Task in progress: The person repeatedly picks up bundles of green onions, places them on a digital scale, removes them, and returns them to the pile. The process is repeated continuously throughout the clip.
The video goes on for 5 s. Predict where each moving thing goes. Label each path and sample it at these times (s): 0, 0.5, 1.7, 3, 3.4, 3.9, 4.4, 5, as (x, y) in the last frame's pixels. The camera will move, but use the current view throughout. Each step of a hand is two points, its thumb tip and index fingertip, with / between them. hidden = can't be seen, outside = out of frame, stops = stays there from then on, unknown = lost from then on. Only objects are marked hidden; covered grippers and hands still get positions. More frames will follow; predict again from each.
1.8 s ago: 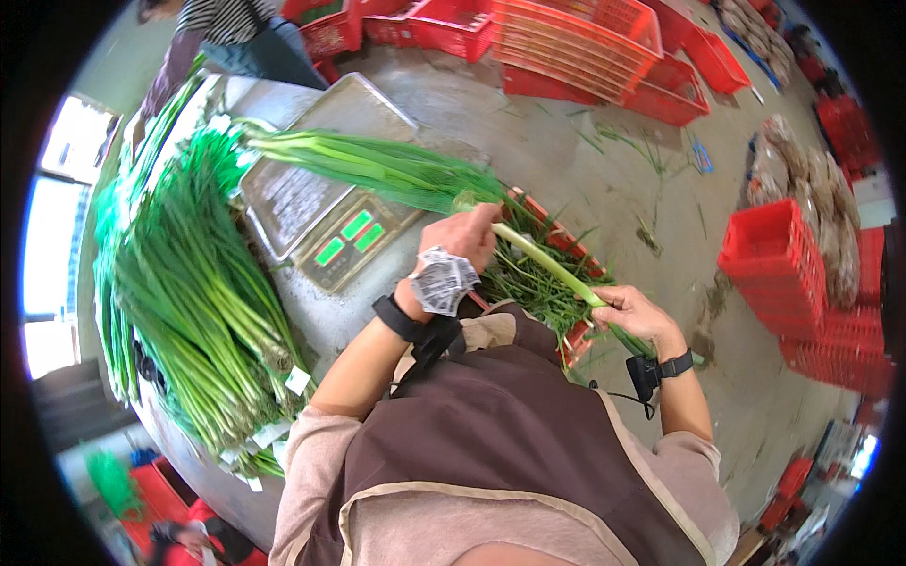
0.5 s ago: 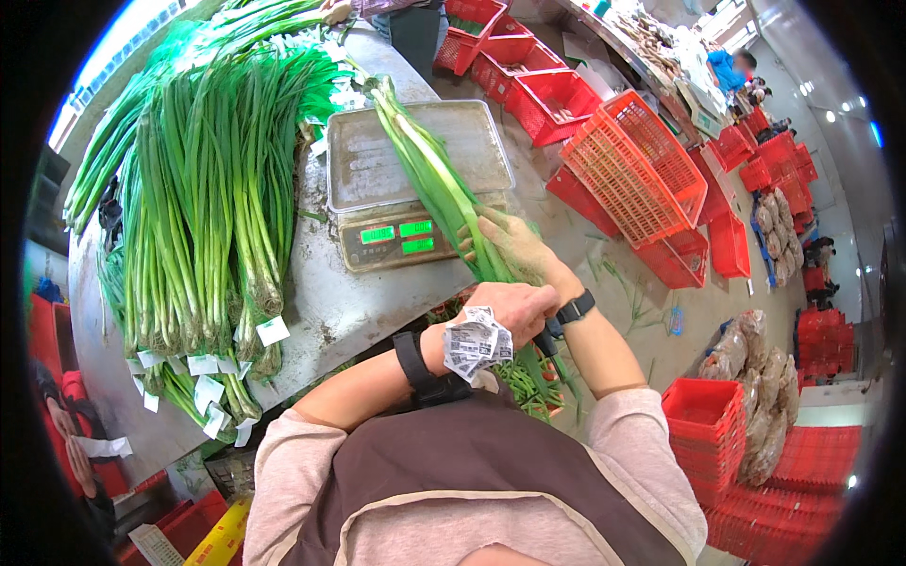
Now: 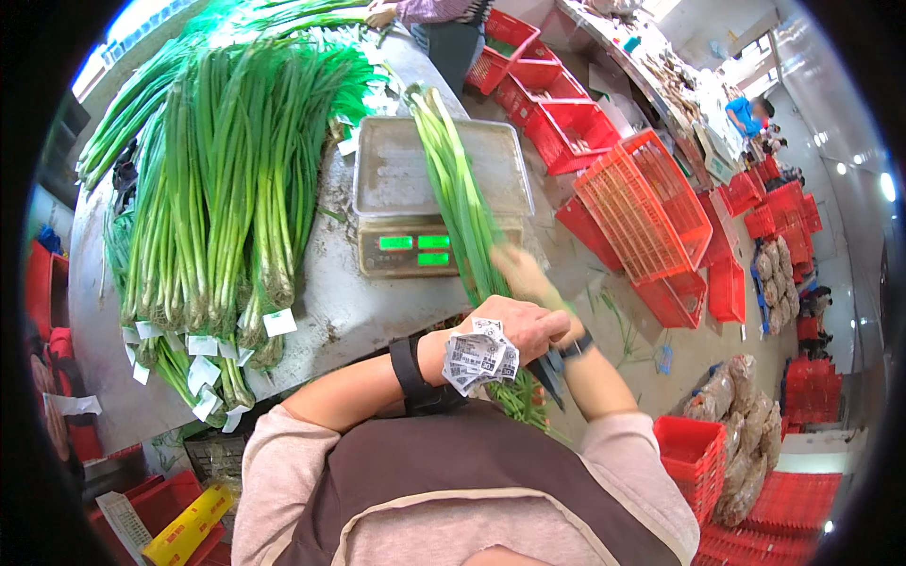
netted green onion bundle: (456, 191) (456, 204) (64, 287) (91, 276) stops
netted green onion bundle: hidden hidden (233, 212) (442, 153) (424, 173) stops
left hand: (541, 341)/(548, 336) (517, 360)/(527, 350) (63, 376)/(65, 363) (269, 266)/(258, 216) (222, 311)/(223, 294) (244, 350)/(244, 361) (279, 344)/(277, 347) (318, 268)/(325, 255)
right hand: (493, 272)/(483, 261) (540, 239)/(531, 237) (253, 308)/(238, 299) (429, 170)/(436, 153) (444, 205)/(440, 197) (446, 170)/(456, 143) (391, 213)/(391, 202) (424, 126)/(426, 125)

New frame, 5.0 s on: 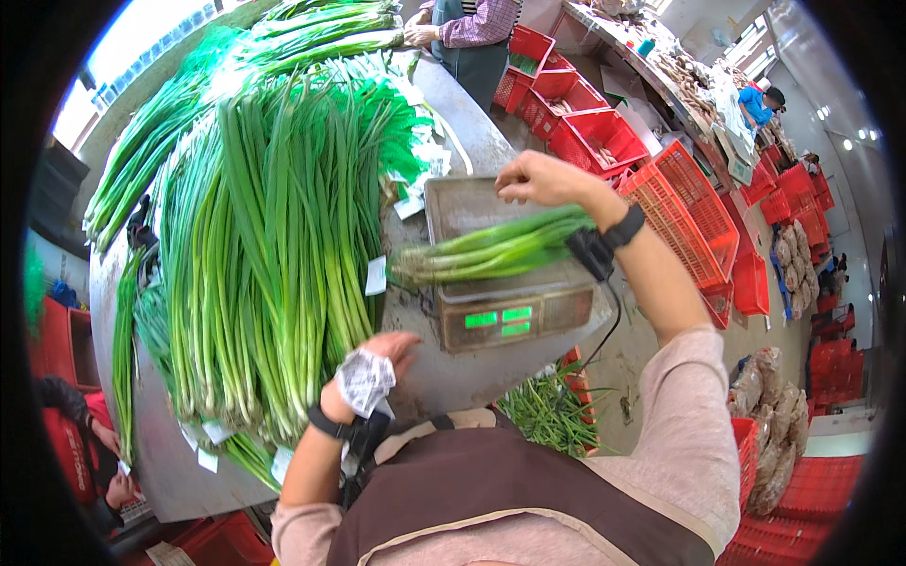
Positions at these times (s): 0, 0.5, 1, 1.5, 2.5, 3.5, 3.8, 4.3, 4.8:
netted green onion bundle: (495, 248) (495, 248) (495, 248) (536, 241) (577, 256) (614, 287) (612, 288) (599, 278) (611, 308)
single green onion: (456, 144) (451, 133) (551, 86) (826, 312) (670, 423) (662, 381) (641, 364) (637, 393) (613, 342)
left hand: (409, 357)/(413, 342) (360, 325)/(367, 308) (399, 346)/(409, 333) (502, 279)/(501, 217) (577, 239)/(584, 216) (633, 320)/(628, 316) (624, 347)/(635, 339) (623, 347)/(633, 338) (653, 389)/(671, 373)
right hand: (504, 198)/(502, 194) (471, 156)/(459, 159) (600, 111)/(593, 103) (810, 307)/(809, 290) (665, 392)/(654, 388) (650, 375)/(642, 376) (629, 357)/(622, 355) (638, 444)/(632, 424) (628, 398)/(626, 382)

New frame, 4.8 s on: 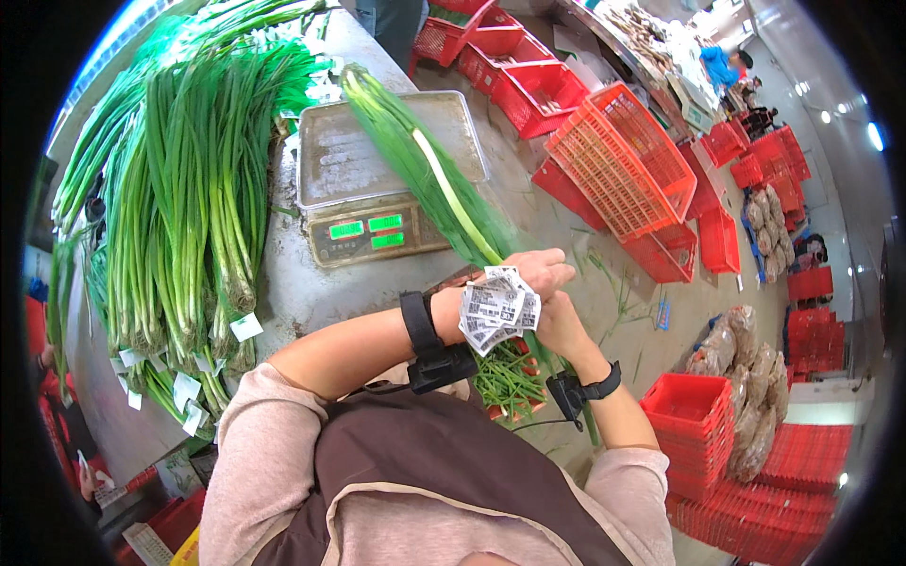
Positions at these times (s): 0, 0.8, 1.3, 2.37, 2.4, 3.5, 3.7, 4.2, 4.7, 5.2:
netted green onion bundle: (422, 167) (415, 162) (417, 161) (413, 158) (411, 157) (84, 329) stops
single green onion: (474, 233) (439, 183) (449, 197) hidden hidden hidden hidden hidden hidden hidden
netted green onion bundle: hidden hidden hidden hidden hidden (174, 214) (180, 194) (326, 143) (427, 147) (397, 155)
left hand: (540, 297)/(563, 274) (532, 303)/(553, 292) (522, 297)/(543, 284) (390, 121)/(356, 124) (396, 126)/(365, 126) (140, 281)/(135, 267) (205, 278)/(191, 263) (281, 303)/(272, 252) (309, 167)/(322, 135) (249, 242)/(250, 263)
right hand: (520, 315)/(517, 296) (474, 233)/(472, 196) (487, 270)/(476, 228) (401, 188)/(396, 155) (397, 193)/(389, 161) (287, 329)/(268, 302) (291, 340)/(278, 317) (289, 246)/(289, 232) (406, 243)/(395, 240) (455, 306)/(446, 309)

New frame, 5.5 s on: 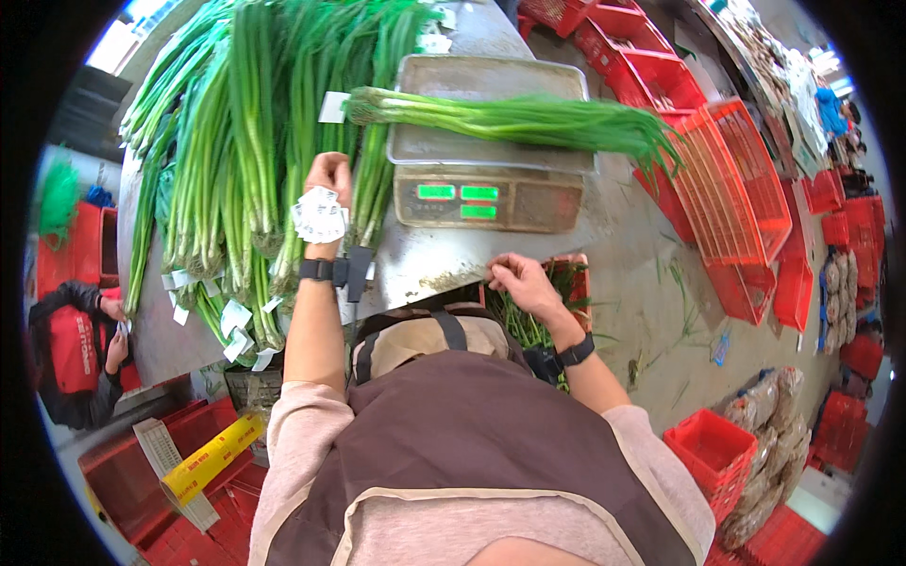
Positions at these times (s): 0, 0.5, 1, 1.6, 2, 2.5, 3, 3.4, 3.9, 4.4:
single green onion: hidden hidden hidden (360, 110) (369, 163) (530, 305) (795, 259) (493, 107) (516, 118) hidden
bunch of green mesh bags: (403, 28) (403, 28) (403, 28) (403, 28) (403, 28) (403, 28) (403, 28) (403, 28) (403, 28) outside
left hand: (343, 165)/(344, 164) (334, 155)/(335, 156) (323, 158)/(319, 154) (299, 155)/(300, 144) (309, 152)/(307, 141) (319, 150)/(319, 140) (350, 192)/(360, 166) (301, 269)/(299, 259) (271, 278)/(269, 277) (212, 231)/(214, 229)
right hand: (496, 270)/(489, 270) (449, 271)/(442, 275) (348, 234)/(352, 217) (346, 124)/(350, 119) (372, 202)/(383, 208) (684, 418)/(684, 406) (724, 139)/(716, 91) (396, 74)/(391, 67) (407, 95)/(409, 73) outside

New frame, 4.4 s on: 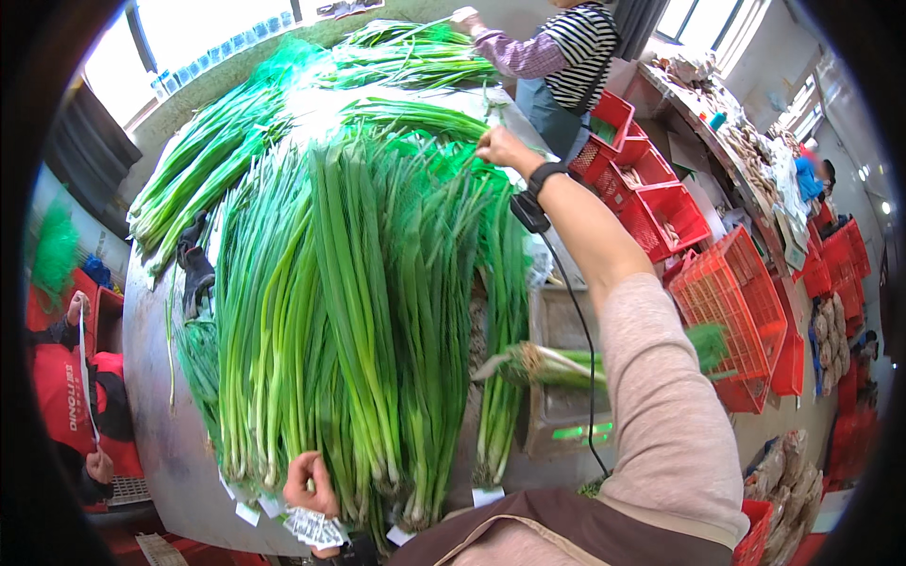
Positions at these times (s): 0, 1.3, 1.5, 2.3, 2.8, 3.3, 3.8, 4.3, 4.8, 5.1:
netted green onion bundle: (595, 368) (595, 368) (595, 368) (595, 368) (621, 339) (611, 333) (611, 333) (629, 345) (554, 358) (634, 409)
single green onion: hidden (612, 354) (612, 354) (612, 354) (612, 354) (609, 368) (631, 373) (713, 478) (696, 510) (692, 496)
bunch of green mesh bags: (456, 163) outside outside (271, 385) stops
left hand: (310, 460)/(310, 456) (253, 429)/(234, 405) (334, 412)/(310, 361) (549, 407)/(539, 401) (592, 348)/(607, 323) (631, 425)/(639, 419) (615, 413)/(627, 400) (590, 357)/(611, 329) (547, 281)/(564, 270) (627, 451)/(619, 428)

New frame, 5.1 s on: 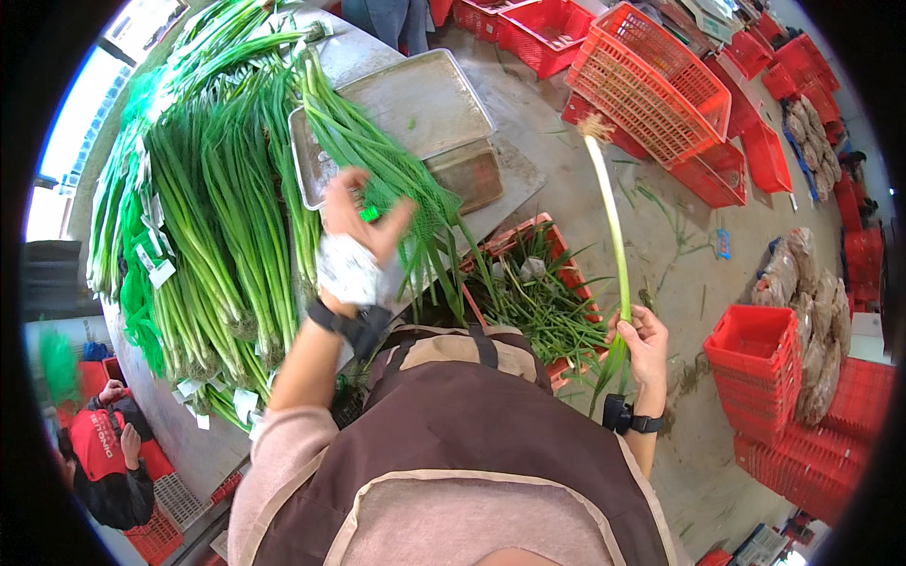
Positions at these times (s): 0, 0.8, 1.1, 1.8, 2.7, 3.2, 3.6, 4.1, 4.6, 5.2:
netted green onion bundle: (368, 153) (361, 165) (360, 151) (364, 138) (367, 152) (389, 166) (390, 172) (389, 168) (397, 172) (403, 164)
single green onion: (624, 276) (505, 287) (452, 211) hidden hidden hidden hidden hidden hidden hidden
left hand: (403, 206)/(364, 181) (414, 200)/(403, 206) (451, 194)/(437, 199) (478, 188)/(456, 198) (441, 214)/(443, 223) (456, 302)/(429, 282) (440, 270)/(426, 279) (427, 280)/(412, 289) (442, 296)/(430, 303) (359, 342)/(354, 347)
right hand: (619, 323)/(618, 309) (547, 333)/(540, 318) (478, 256)/(471, 241) (415, 189)/(411, 183) (480, 213)/(455, 189) (481, 270)/(485, 258) (453, 236)/(471, 188) (544, 236)/(539, 224) (502, 202)/(500, 188) (471, 116)/(478, 103)

